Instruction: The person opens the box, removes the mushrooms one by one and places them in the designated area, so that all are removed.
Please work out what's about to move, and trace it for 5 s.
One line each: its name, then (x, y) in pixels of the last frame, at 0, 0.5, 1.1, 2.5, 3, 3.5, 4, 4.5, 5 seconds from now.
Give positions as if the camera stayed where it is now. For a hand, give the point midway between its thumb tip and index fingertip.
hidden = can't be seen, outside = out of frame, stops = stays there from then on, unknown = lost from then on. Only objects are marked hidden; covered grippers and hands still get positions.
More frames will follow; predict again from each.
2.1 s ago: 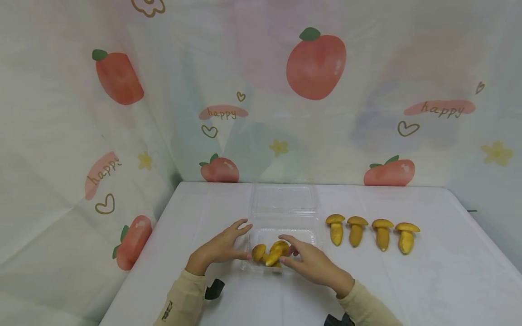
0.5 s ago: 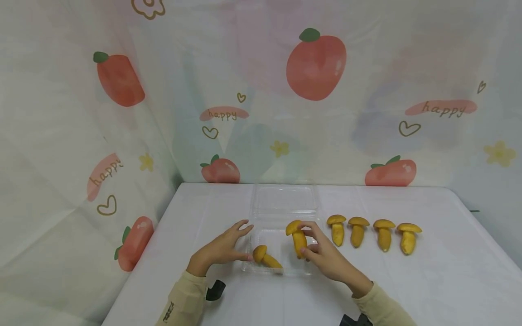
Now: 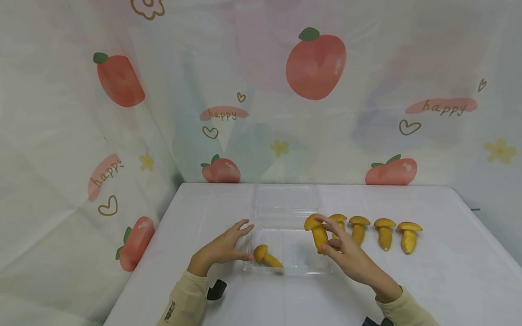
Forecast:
yellow mushroom: (318, 233) (340, 224) (367, 218) (414, 218) (426, 221) (438, 228) (439, 235) (438, 238) (436, 239)
right hand: (326, 231) (346, 221) (374, 215) (422, 213) (436, 215) (450, 221) (450, 229) stops

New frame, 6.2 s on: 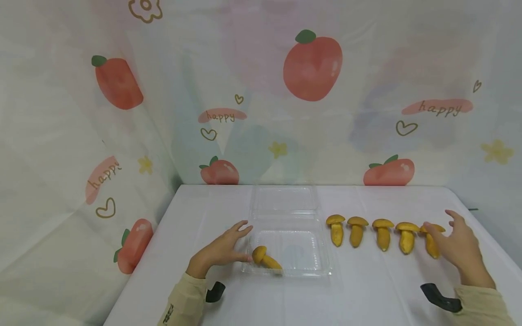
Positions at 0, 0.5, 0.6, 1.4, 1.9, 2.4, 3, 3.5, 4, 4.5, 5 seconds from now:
right hand: (446, 216) (429, 211) (424, 211) (405, 210) (370, 216) (348, 223) (316, 232) (293, 236) (273, 250) stops

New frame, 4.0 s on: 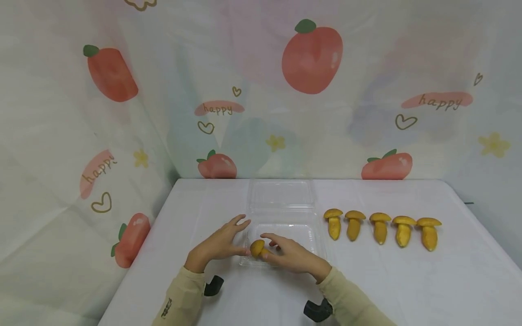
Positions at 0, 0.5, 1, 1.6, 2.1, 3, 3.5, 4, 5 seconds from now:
yellow mushroom: (262, 252) (262, 251) (263, 253) (284, 229) (317, 219) (359, 207) (376, 203) (396, 207) (432, 210)
right hand: (271, 244) (268, 245) (269, 245) (290, 224) (323, 214) (365, 201) (385, 197) (404, 199) (440, 200)

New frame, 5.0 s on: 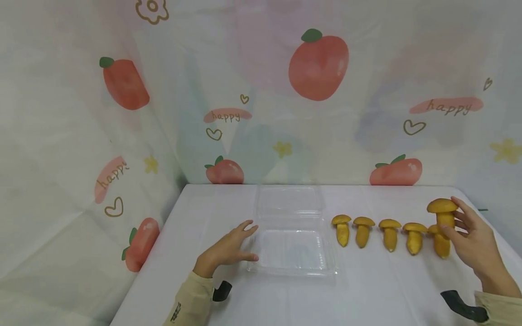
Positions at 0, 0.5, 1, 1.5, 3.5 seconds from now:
yellow mushroom: (444, 216) (447, 223) (458, 227) (476, 238) hidden
right hand: (452, 207) (459, 214) (470, 221) (491, 235) unknown

